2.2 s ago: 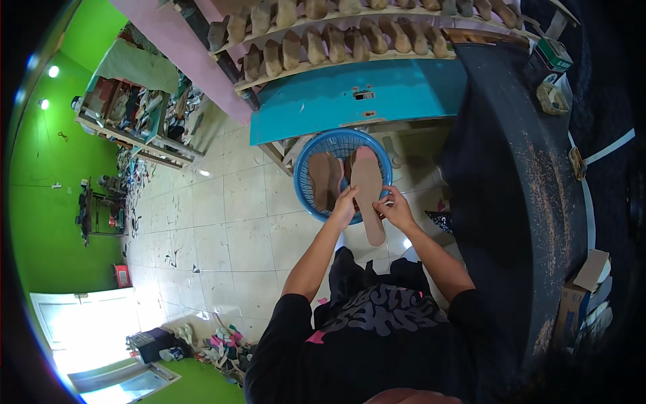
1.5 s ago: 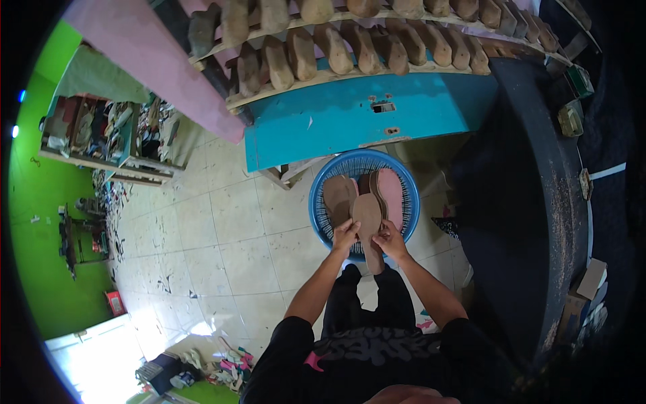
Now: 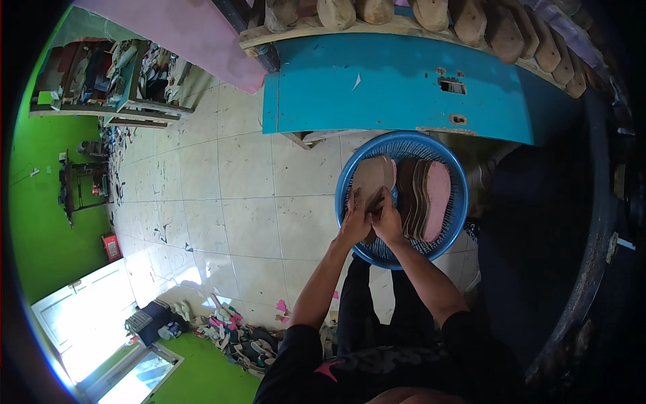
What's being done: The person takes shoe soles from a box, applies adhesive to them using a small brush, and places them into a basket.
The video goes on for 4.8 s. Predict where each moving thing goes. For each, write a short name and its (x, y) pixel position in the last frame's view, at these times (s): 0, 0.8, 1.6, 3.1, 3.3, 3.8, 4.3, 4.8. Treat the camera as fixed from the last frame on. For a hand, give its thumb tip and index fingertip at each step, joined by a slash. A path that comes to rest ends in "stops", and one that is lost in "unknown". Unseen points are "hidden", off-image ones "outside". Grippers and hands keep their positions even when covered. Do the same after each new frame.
left hand: (368, 215)/(358, 189) (363, 210)/(366, 184) (561, 300)/(576, 305) (567, 362)/(570, 363) (565, 362)/(568, 360) (562, 363)/(565, 359) (562, 363)/(565, 358) (565, 367)/(567, 360)
right hand: (371, 215)/(386, 187) (408, 235)/(413, 219) (533, 355)/(539, 352) (560, 372)/(562, 373) (559, 368)/(559, 372) (559, 366)/(559, 370) (559, 372)/(560, 374) (562, 371)/(566, 371)

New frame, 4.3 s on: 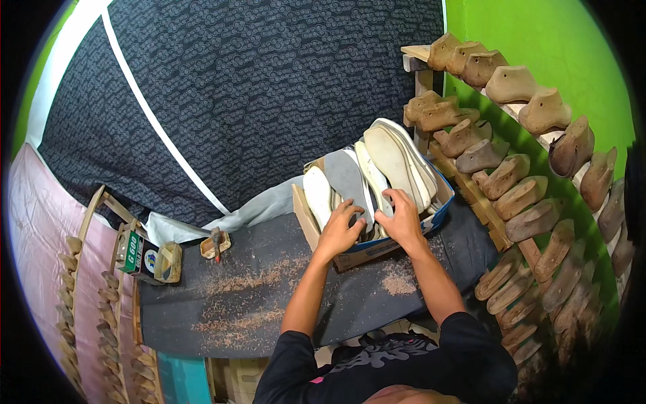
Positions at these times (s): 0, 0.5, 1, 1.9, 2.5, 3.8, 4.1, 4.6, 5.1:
tan shoe sole with white backing: (376, 182) (367, 181) (297, 212) (199, 287) (192, 285) (196, 285) (192, 282) stops
small red-handled brush: (217, 245) (217, 245) (217, 245) (217, 245) (220, 236) (218, 241) (207, 248) (177, 257) (175, 270)
left hand: (362, 222)/(360, 211) (363, 213)/(359, 206) (291, 223)/(281, 202) (189, 278)/(202, 270) (178, 275)/(200, 268) (183, 274)/(204, 267) (178, 272)/(201, 265) (179, 275)/(198, 272) (174, 275)/(203, 272)
right hand: (380, 211)/(386, 193) (374, 210)/(377, 184) (315, 241)/(306, 223) (238, 261)/(231, 253) (234, 246)/(223, 240) (227, 245)/(226, 240) (215, 244)/(216, 239) (187, 257)/(184, 253) (185, 271)/(181, 268)

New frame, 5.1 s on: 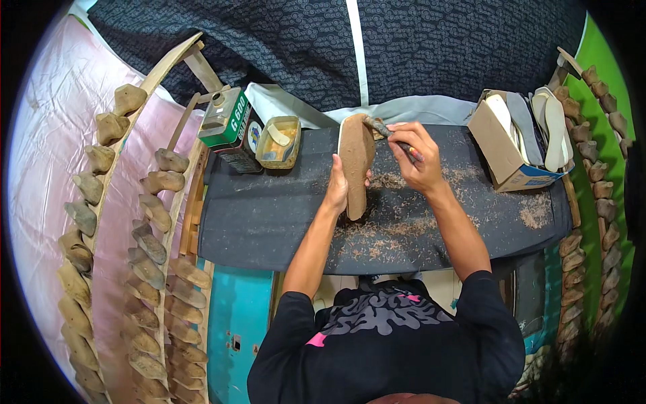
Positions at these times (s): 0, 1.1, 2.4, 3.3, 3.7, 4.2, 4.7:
tan shoe sole with white backing: (355, 165) (373, 168) (427, 183) (433, 186) (438, 185) (441, 181) (435, 180)
small red-handled brush: (392, 137) (402, 195) (478, 149) (497, 156) (494, 179) (487, 204) (490, 172)
left hand: (331, 153)/(366, 158) (344, 150)/(380, 149) (419, 164)/(431, 165) (425, 164)/(439, 169) (420, 158)/(447, 164) (424, 151)/(451, 155) (415, 152)/(443, 152)
right hand: (392, 144)/(393, 139) (401, 207)/(404, 201) (471, 151)/(473, 148) (484, 157)/(485, 153) (483, 180)/(485, 176) (474, 211)/(476, 205) (479, 183)/(482, 177)

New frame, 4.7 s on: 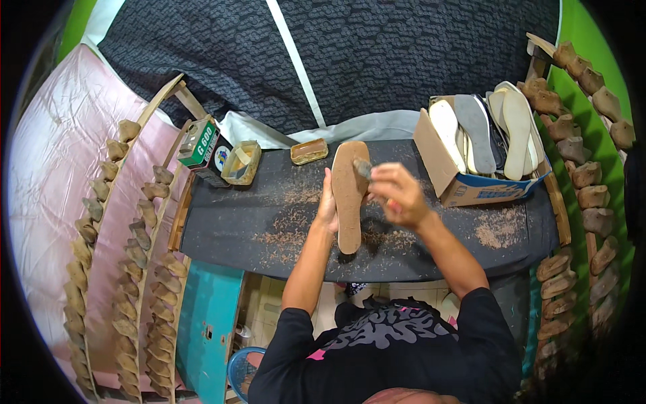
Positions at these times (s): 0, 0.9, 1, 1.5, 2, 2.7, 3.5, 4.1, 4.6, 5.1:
tan shoe sole with white backing: (349, 195) (332, 176) (330, 174) (333, 168) (327, 169) (281, 181) (265, 167) (254, 172) (257, 170) (284, 174)
small red-handled brush: (376, 184) (350, 195) (348, 208) (342, 183) (338, 167) (290, 196) (281, 219) (273, 228) (296, 209) (300, 214)
left hand: (323, 169)/(362, 168) (314, 174)/(341, 168) (313, 172)/(340, 166) (316, 165)/(339, 161) (306, 165)/(327, 162) (263, 179)/(285, 175) (249, 172)/(272, 164) (236, 178)/(255, 167) (239, 176)/(260, 167) (266, 177)/(284, 171)
right hand: (380, 197)/(376, 190) (349, 200)/(349, 195) (348, 206)/(347, 203) (343, 185)/(343, 181) (338, 176)/(338, 170) (292, 203)/(290, 198) (284, 224)/(281, 220) (273, 232)/(270, 229) (296, 210)/(295, 207) (299, 216)/(298, 214)

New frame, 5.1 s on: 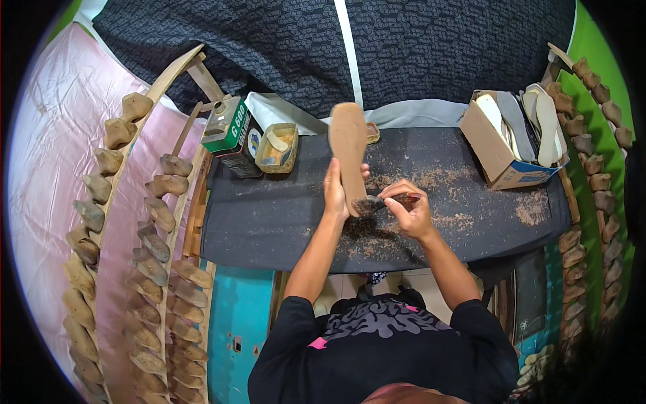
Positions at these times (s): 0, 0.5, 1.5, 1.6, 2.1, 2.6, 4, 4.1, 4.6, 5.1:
tan shoe sole with white backing: (349, 158) (379, 165) (419, 162) (424, 163) (409, 163) (350, 163) (331, 170) (333, 172) (354, 195) (346, 261)
small red-handled brush: (388, 200) (400, 194) (457, 213) (467, 189) (453, 190) (397, 208) (367, 133) stops
left hand: (329, 161)/(347, 155) (364, 164)/(374, 154) (403, 159)/(408, 150) (408, 159)/(413, 151) (393, 164)/(397, 154) (335, 167)/(338, 155) (322, 171)/(327, 164) (322, 172)/(327, 165) (342, 201)/(343, 190) (337, 271)/(335, 259)
right hand: (386, 202)/(386, 200) (403, 201)/(402, 195) (458, 213)/(459, 209) (466, 198)/(467, 193) (455, 199)/(456, 195) (398, 213)/(400, 208) (371, 160)/(367, 149) (369, 161)/(366, 150) (362, 170)/(370, 151) (356, 220)/(353, 216)

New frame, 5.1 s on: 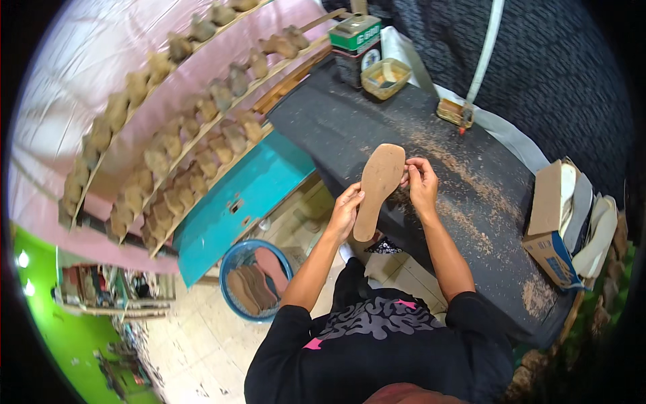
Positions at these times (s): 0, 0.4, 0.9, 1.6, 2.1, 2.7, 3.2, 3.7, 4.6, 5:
tan shoe sole with white backing: (376, 190) (298, 227) (235, 275) (238, 293) (242, 292) (235, 292) (237, 293) (236, 290) (236, 290) hidden
left hand: (363, 193)/(369, 183) (292, 230)/(295, 218) (238, 275)/(240, 265) (248, 295)/(251, 291) (254, 298)/(256, 296) (251, 300)/(247, 295) (254, 299)/(250, 295) (253, 299)/(249, 294) (345, 214)/(350, 205) (474, 208)/(479, 205)
right hand: (409, 166)/(408, 162) (328, 182)/(321, 182) (252, 237)/(250, 239) (256, 288)/(258, 286) (263, 291)/(265, 288) (260, 292)/(260, 286) (264, 299)/(263, 287) (267, 296)/(267, 290) (419, 255)/(420, 246) (507, 271)/(510, 265)

